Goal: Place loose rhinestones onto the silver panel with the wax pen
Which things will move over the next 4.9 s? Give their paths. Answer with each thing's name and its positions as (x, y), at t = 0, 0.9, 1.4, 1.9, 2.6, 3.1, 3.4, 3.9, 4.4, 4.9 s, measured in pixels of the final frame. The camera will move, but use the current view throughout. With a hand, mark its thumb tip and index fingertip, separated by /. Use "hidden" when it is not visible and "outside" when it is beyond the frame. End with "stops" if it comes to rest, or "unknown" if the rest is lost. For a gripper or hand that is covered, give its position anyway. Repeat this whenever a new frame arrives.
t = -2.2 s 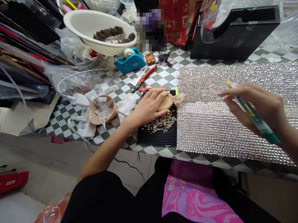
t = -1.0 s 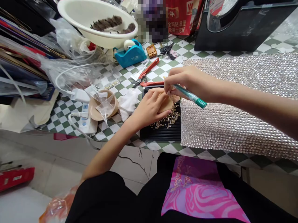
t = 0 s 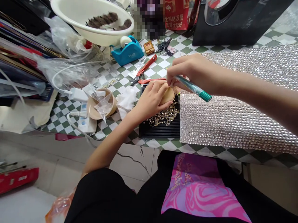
green wax pen: (191, 86) (191, 101) (197, 115) (203, 109) (180, 88) (185, 90) (187, 99) (193, 117) (196, 102) (200, 115)
beige oval sponge pad: (163, 95) (159, 109) (160, 120) (164, 107) (146, 96) (156, 91) (156, 103) (157, 115) (163, 97) (163, 109)
left hand: (171, 102)/(172, 86) (166, 115)/(167, 102) (166, 124)/(167, 109) (170, 114)/(171, 101) (152, 101)/(152, 86) (161, 99)/(162, 83) (162, 108)/(163, 94) (162, 119)/(163, 106) (169, 104)/(168, 89) (168, 114)/(168, 102)
right hand: (177, 82)/(172, 87) (174, 98)/(169, 101) (175, 106)/(172, 110) (180, 100)/(179, 104) (160, 85)/(159, 89) (169, 83)/(167, 87) (170, 91)/(167, 95) (174, 106)/(172, 112) (180, 93)/(175, 99) (180, 103)/(180, 108)

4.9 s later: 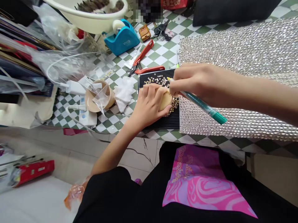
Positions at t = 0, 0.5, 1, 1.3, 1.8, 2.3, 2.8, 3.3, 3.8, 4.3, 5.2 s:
green wax pen: (200, 103) (206, 116) (200, 88) (183, 76) (186, 80) (193, 58) (178, 67) (200, 51) (254, 46) (243, 54) (191, 70)
beige oval sponge pad: (161, 99) (159, 103) (164, 79) (144, 67) (146, 73) (111, 60) stops
left hand: (167, 105)/(167, 91) (166, 108)/(165, 92) (169, 88)/(168, 72) (152, 74)/(152, 58) (156, 80)/(150, 65) (139, 50)/(125, 37) (134, 55)/(132, 48) (132, 55)/(130, 50) (128, 59)/(128, 52) (127, 62)/(127, 53) (150, 73)/(161, 71)
right hand: (177, 89)/(178, 96) (183, 98)/(177, 103) (186, 73)/(182, 80) (171, 65)/(170, 73) (170, 69)/(163, 71) (173, 79)/(174, 75) (165, 81)/(171, 85) (178, 70)/(181, 74) (219, 65)/(217, 67) (215, 70)/(215, 73) (177, 81)/(178, 84)

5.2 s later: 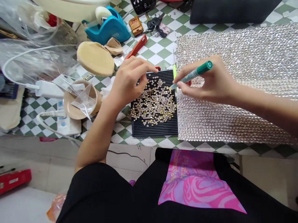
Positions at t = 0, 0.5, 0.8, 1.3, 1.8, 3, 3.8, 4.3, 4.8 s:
green wax pen: (192, 74) (256, 51) (261, 63) (258, 67) (239, 51) (195, 68) (198, 67) (187, 53) (182, 59)
left hand: (144, 74)/(157, 72) (158, 82)/(172, 82) (207, 133)/(226, 124) (211, 135)/(232, 126) (209, 136)/(233, 130) stops
right hand: (176, 86)/(177, 89) (220, 65)/(215, 65) (229, 73)/(224, 72) (226, 76)/(221, 75) (207, 67)/(203, 69) (181, 77)/(180, 81) (183, 78)/(182, 81) (176, 74)/(178, 79) (174, 77)/(177, 81)

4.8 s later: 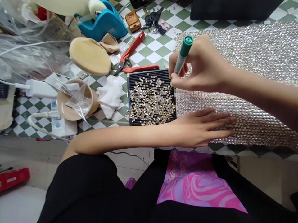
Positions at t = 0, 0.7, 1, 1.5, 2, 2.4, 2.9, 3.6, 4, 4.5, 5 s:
green wax pen: (182, 58) (234, 39) (259, 54) (258, 56) (257, 57) (255, 53) (192, 69) (259, 70) (258, 75) (239, 68) (192, 79)
right hand: (173, 78)/(176, 82) (198, 67)/(197, 72) (228, 69)/(227, 73) (224, 75)/(224, 78) (223, 75)/(222, 79) (223, 69)/(221, 73) (177, 84)/(178, 87) (240, 72)/(233, 72) (235, 78)/(229, 79) (208, 79)/(198, 77) (177, 88)/(174, 91)

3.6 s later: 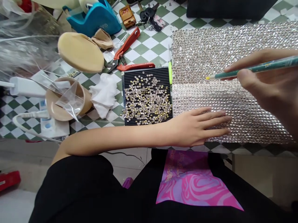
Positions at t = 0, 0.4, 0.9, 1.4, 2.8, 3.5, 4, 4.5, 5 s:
green wax pen: (254, 69) (253, 75) (235, 67) (188, 78) (257, 70) (190, 84) (221, 78) (258, 72) (245, 65)
right hand: (235, 71)/(228, 71) (230, 77)/(224, 78) (204, 78)/(193, 76) (173, 87)/(170, 90) (242, 71)/(233, 74) (175, 91)/(170, 94) unknown

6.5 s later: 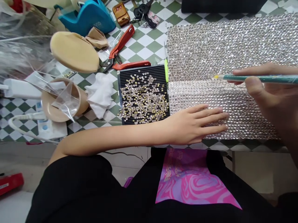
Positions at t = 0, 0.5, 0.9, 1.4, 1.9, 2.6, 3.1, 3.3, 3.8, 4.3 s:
green wax pen: (258, 78) (257, 73) (254, 63) (256, 76) (225, 82) (188, 90) (232, 70) (254, 61) (261, 76) (273, 59)
right hand: (242, 82)/(235, 75) (242, 76)/(231, 69) (247, 61)/(234, 63) (237, 77)/(230, 75) unknown

